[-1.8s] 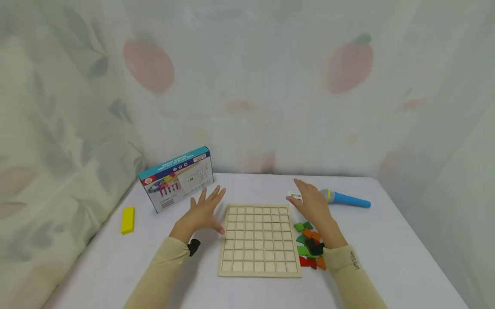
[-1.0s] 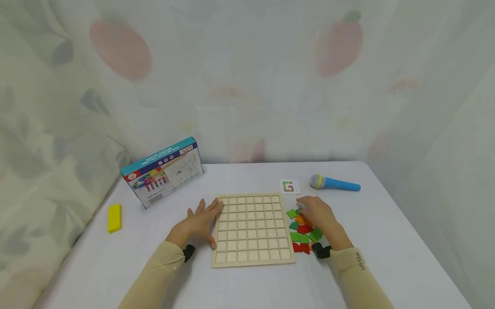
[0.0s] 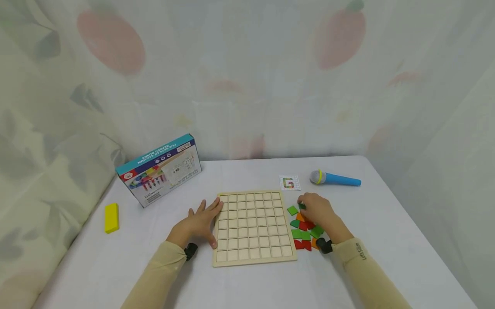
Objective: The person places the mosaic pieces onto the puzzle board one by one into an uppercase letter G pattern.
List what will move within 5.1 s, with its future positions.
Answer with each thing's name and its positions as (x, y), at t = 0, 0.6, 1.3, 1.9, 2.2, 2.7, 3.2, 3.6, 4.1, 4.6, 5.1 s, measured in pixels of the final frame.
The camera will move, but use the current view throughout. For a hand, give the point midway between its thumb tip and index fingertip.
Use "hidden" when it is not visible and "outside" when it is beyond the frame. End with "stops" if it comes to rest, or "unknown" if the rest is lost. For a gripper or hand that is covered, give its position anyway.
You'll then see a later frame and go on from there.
dark green quarter-circle tile: (302, 206) (279, 199) (235, 201) (232, 202) (231, 205) stops
light green square tile: (292, 210) (292, 210) (292, 210) (292, 210) (292, 210) (292, 210) (292, 210) (292, 210) (292, 210) (290, 207) (269, 202)
right hand: (294, 209) (271, 201) (227, 203) (225, 206) (225, 204) (228, 203) (261, 201) (280, 203) (287, 211) (287, 210) (264, 204)

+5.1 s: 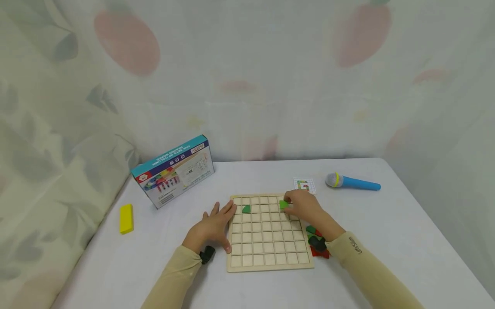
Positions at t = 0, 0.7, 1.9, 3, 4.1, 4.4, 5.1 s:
light green square tile: (284, 205) (256, 209) stops
orange square tile: (327, 223) (327, 223) (327, 223) (327, 223) (329, 215) (307, 205) (268, 206)
right hand: (279, 208) (253, 211) (282, 203) (323, 226) (320, 220) (298, 209) (261, 210)

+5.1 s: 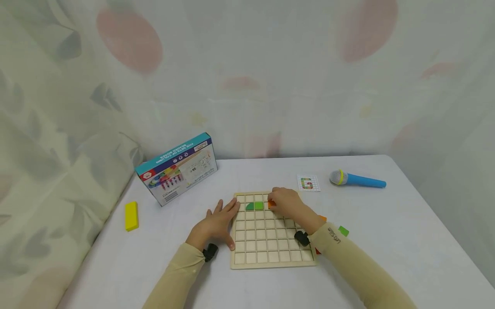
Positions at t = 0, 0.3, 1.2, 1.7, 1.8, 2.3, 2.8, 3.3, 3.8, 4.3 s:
dark green quarter-circle tile: (315, 226) (315, 226) (315, 226) (315, 226) (315, 225) (315, 219) (297, 205) (278, 202) stops
right hand: (264, 208) (260, 208) (298, 207) (308, 227) (308, 227) (307, 223) (289, 209) (272, 208) (269, 208) (274, 205)

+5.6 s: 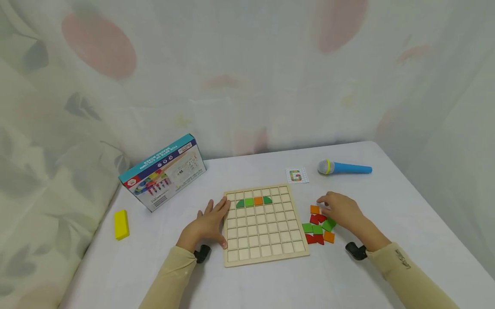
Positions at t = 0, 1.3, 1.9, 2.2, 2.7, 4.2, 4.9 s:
light green square tile: (332, 221) (312, 206) (257, 210) (246, 209) (240, 212) stops
right hand: (315, 209) (306, 210) (254, 214) (243, 214) (236, 216) (294, 205) (310, 213)

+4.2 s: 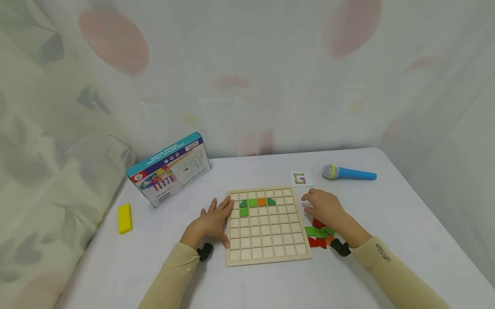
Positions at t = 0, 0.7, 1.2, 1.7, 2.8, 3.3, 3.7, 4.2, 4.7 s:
orange square tile: hidden (317, 212) (305, 206) (274, 212) (244, 221) stops
right hand: (298, 208) (313, 216) (299, 209) (268, 215) (237, 225) (246, 218) (278, 215) (316, 224) (327, 232)

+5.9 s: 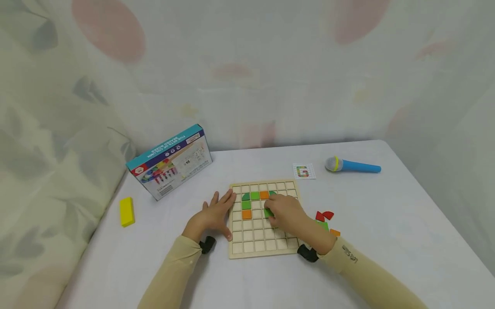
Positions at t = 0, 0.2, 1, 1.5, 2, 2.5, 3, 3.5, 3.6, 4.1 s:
light green square tile: (268, 213) (259, 216) (247, 225) stops
red quarter-circle tile: (328, 215) (328, 215) (328, 215) (328, 215) (328, 215) (327, 213) (319, 213) (298, 219) (289, 220) (256, 228)
right hand: (264, 215) (254, 219) (242, 228) (278, 217) (322, 213) (323, 217) (312, 216) (292, 221) (284, 223) (251, 230)

